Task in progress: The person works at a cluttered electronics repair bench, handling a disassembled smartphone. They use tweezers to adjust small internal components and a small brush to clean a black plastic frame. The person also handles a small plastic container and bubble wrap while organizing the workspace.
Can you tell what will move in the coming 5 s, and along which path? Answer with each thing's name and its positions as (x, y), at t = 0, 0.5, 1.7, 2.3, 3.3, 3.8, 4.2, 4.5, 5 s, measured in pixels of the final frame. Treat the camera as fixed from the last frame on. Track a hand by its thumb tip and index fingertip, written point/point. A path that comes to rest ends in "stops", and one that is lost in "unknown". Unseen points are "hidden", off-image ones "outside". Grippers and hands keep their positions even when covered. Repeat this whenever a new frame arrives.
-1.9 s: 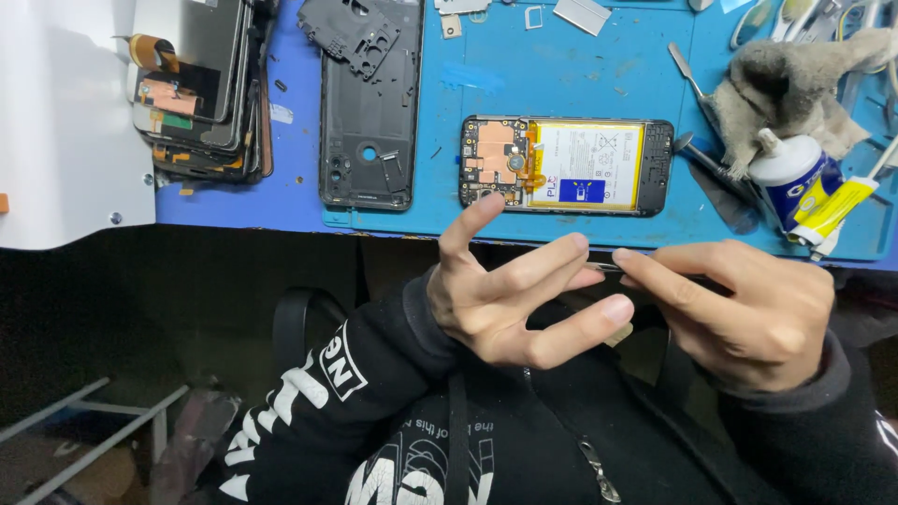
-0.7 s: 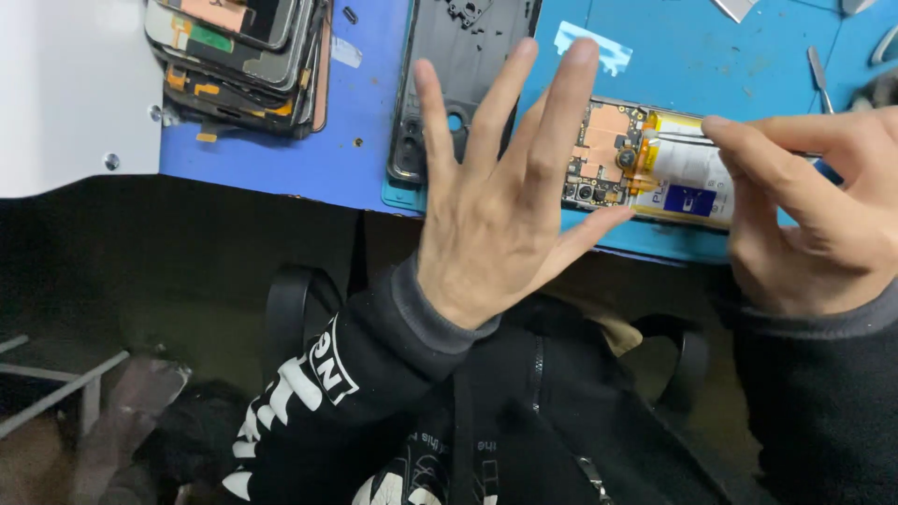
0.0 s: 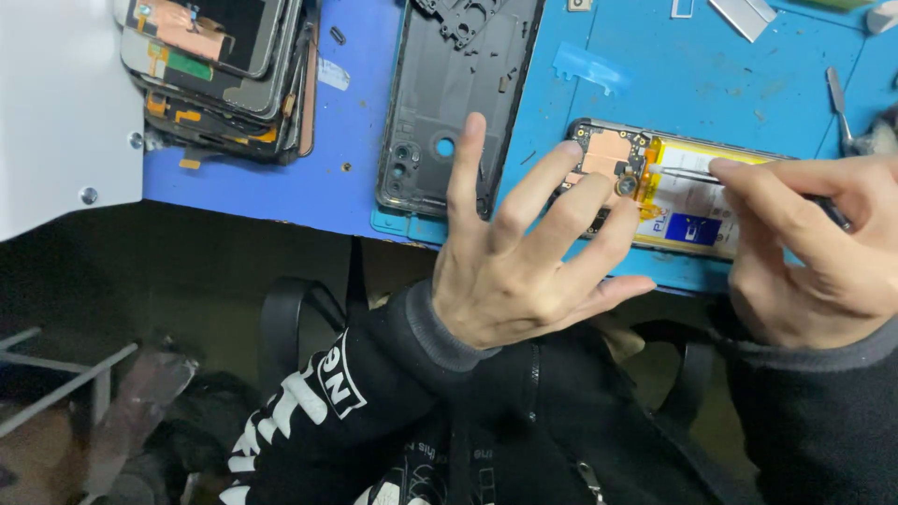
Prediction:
black curved tweezers: (751, 187) (727, 197) (718, 191) (717, 190) (715, 197) (719, 194) (724, 211) (718, 209) (729, 202)
small grayish cotton wad: (654, 168) (632, 183) (621, 175) (619, 176) (615, 183) (621, 179) (627, 194) (619, 193) (630, 185)
left hand: (636, 277)/(620, 208) (619, 271)/(598, 202) (600, 249)/(597, 204) (601, 249)/(602, 200) (601, 253)/(600, 208) (603, 252)/(594, 209) (604, 253)/(595, 209) (605, 258)/(593, 212) (607, 263)/(596, 214)
right hand: (759, 204)/(734, 177) (748, 205)/(701, 183) (744, 205)/(694, 172) (729, 210)/(681, 175) (730, 218)/(681, 178) (734, 215)/(695, 183) (734, 226)/(691, 188) (730, 222)/(691, 191) (734, 231)/(694, 191)

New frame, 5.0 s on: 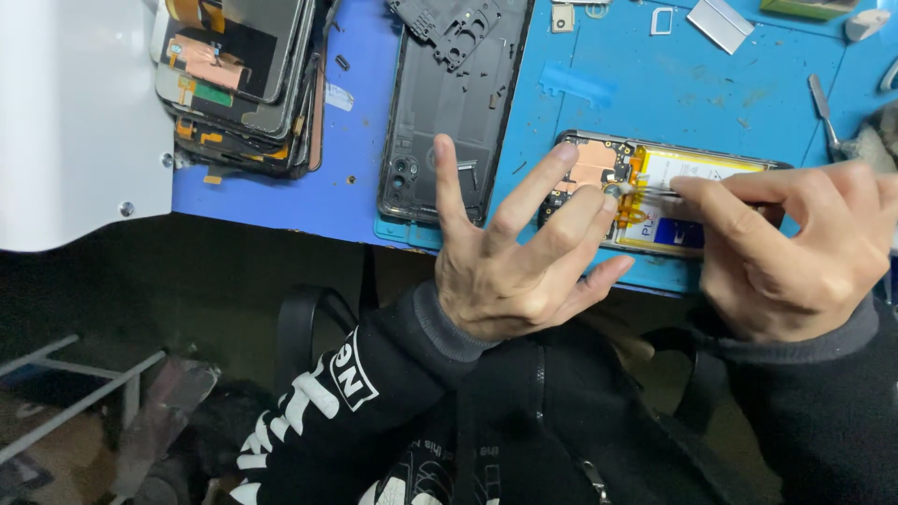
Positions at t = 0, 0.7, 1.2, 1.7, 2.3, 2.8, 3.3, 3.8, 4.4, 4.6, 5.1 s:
black curved tweezers: (720, 202) (732, 198) (706, 203) (706, 199) (705, 199) (723, 198) (710, 207) (710, 199) (740, 195) (743, 183) (815, 202)
small grayish cotton wad: (624, 188) (637, 182) hidden hidden (612, 189) (627, 182) (619, 182) (612, 183) (639, 175) (641, 161) (647, 130)
left hand: (603, 262)/(591, 215) (605, 275)/(614, 215) (610, 283)/(596, 213) (616, 288)/(599, 212) (614, 285)/(598, 212) (611, 285)/(600, 212) (619, 284)/(602, 214) (615, 285)/(602, 211) (625, 294)/(603, 215) (623, 283)/(620, 217) (649, 168)/(667, 150)
right hand: (726, 230)/(685, 192) (740, 204)/(698, 187) (704, 211)/(659, 185) (702, 209)/(659, 188) (706, 211)/(662, 182) (736, 215)/(689, 179) (714, 213)/(669, 191) (722, 215)/(674, 181) (734, 207)/(701, 185) (749, 195)/(716, 172) (791, 205)/(779, 178)

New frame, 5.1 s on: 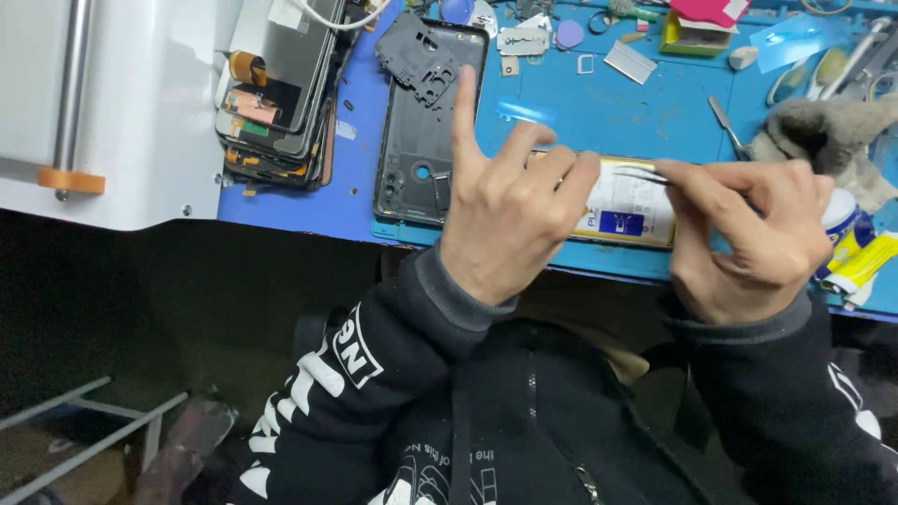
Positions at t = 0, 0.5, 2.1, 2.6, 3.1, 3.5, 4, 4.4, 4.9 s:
black curved tweezers: (690, 185) (748, 210) hidden hidden (687, 132) stops
small grayish cotton wad: (586, 150) (590, 120) stops
translucent plastic container with hinged lid: hidden hidden hidden hidden outside (296, 250) (543, 206) (548, 197) (538, 177)
left hand: (571, 170)/(581, 155) (553, 145)/(578, 91) outside (154, 375)/(92, 332) (10, 381)/outside (412, 276)/(60, 119) (608, 260)/(549, 141) (629, 254)/(583, 165) (591, 243)/(560, 199)
right hand: (696, 201)/(674, 176) (752, 223)/(758, 201) outside outside outside (283, 162)/(237, 56) (615, 267)/(584, 234) (603, 262)/(588, 230) (630, 224)/(600, 208)

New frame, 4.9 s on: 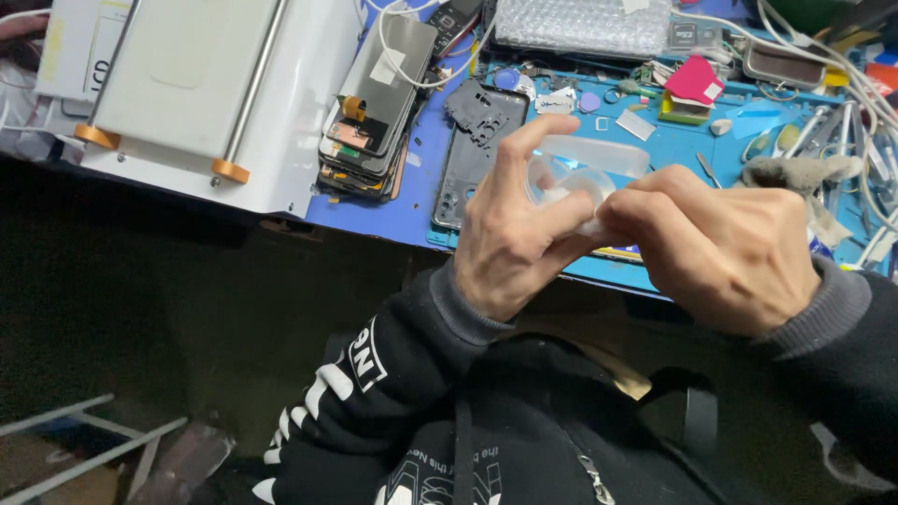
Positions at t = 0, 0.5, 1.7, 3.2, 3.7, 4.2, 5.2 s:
translucent plastic container with hinged lid: (575, 191) (527, 205) (519, 184) hidden hidden hidden hidden
small white cotton piece: hidden (837, 172) (590, 205) (715, 121) (693, 145) (675, 166) (644, 243)
left hand: (610, 237)/(590, 203) (586, 233)/(554, 219) (571, 215)/(504, 142) unknown
right hand: (635, 222)/(616, 205) (767, 200)/(792, 161) (601, 192)/(618, 180) (721, 106)/(750, 85) (667, 147)/(678, 104) (690, 170)/(697, 153) (643, 254)/(630, 254)

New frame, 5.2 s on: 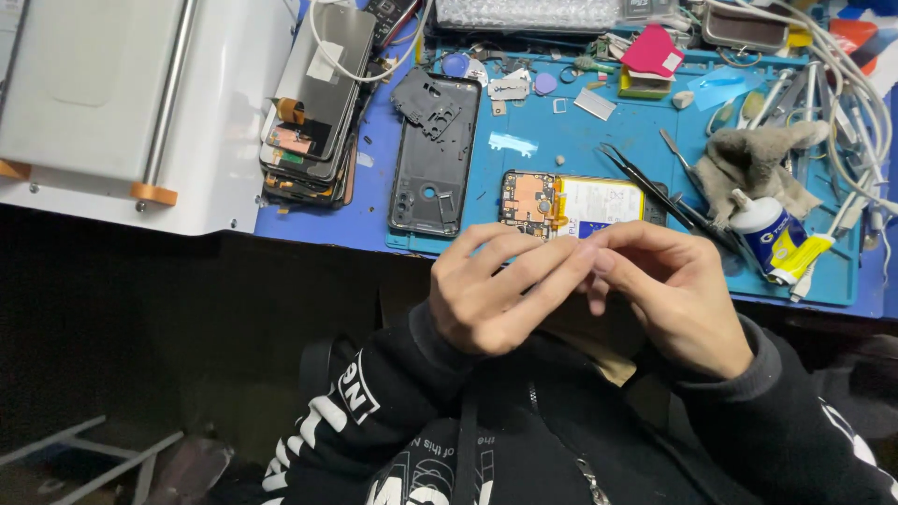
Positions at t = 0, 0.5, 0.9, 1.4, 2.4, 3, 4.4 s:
small white cotton piece: (592, 252) (601, 229) (565, 230) hidden hidden hidden hidden
left hand: (556, 280)/(586, 240) (552, 280)/(563, 234) (510, 234)/(522, 213) (543, 277)/(546, 263) (534, 265)/(532, 258) (535, 302)/(547, 289) (562, 327)/(543, 315)
right hand: (596, 259)/(584, 258) (620, 220)/(620, 213) (596, 231)/(616, 228) (588, 236)/(586, 226) (562, 248)/(564, 229) (565, 251)/(570, 219) (575, 230)/(560, 211)

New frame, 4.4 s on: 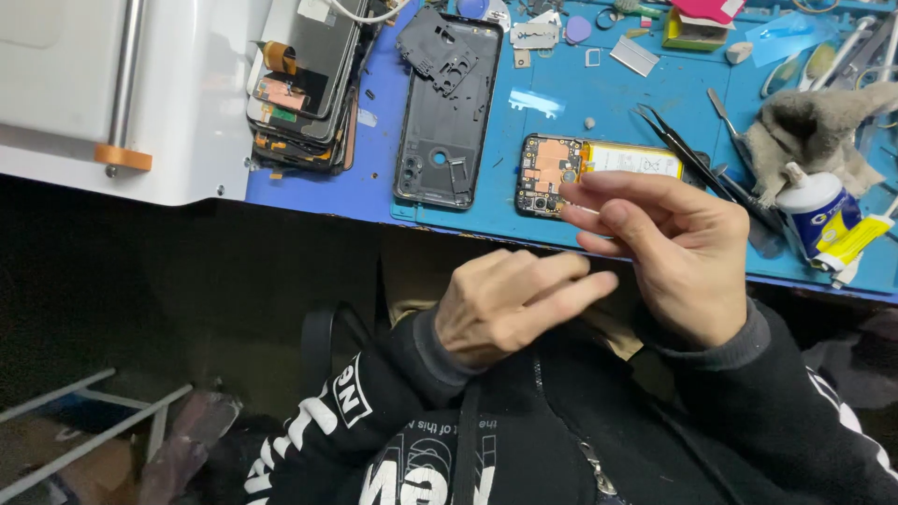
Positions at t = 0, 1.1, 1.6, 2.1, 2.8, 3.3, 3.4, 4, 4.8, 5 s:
black curved tweezers: (683, 151) (683, 151) (683, 151) (683, 151) (683, 151) (683, 151) (683, 151) (717, 184) (620, 268) (631, 266)
small white cotton piece: hidden hidden (603, 208) (649, 197) (611, 227) (582, 249) (579, 252) (535, 224) (551, 238) (565, 238)
left hand: (588, 317)/(568, 303) (608, 227)/(624, 195) (586, 214)/(592, 192) (526, 255)/(518, 244) (564, 293)/(594, 259) (569, 267)/(581, 245) (560, 260)/(569, 239) (530, 235)/(524, 221) (544, 242)/(537, 235) (543, 247)/(543, 229)
right hand: (610, 205)/(593, 181) (667, 173)/(626, 121) (616, 213)/(613, 200) (664, 192)/(658, 192) (611, 275)/(613, 232) (611, 268)/(614, 225) (641, 231)/(651, 190) (726, 208)/(729, 192) (627, 275)/(633, 254) (638, 277)/(642, 258)

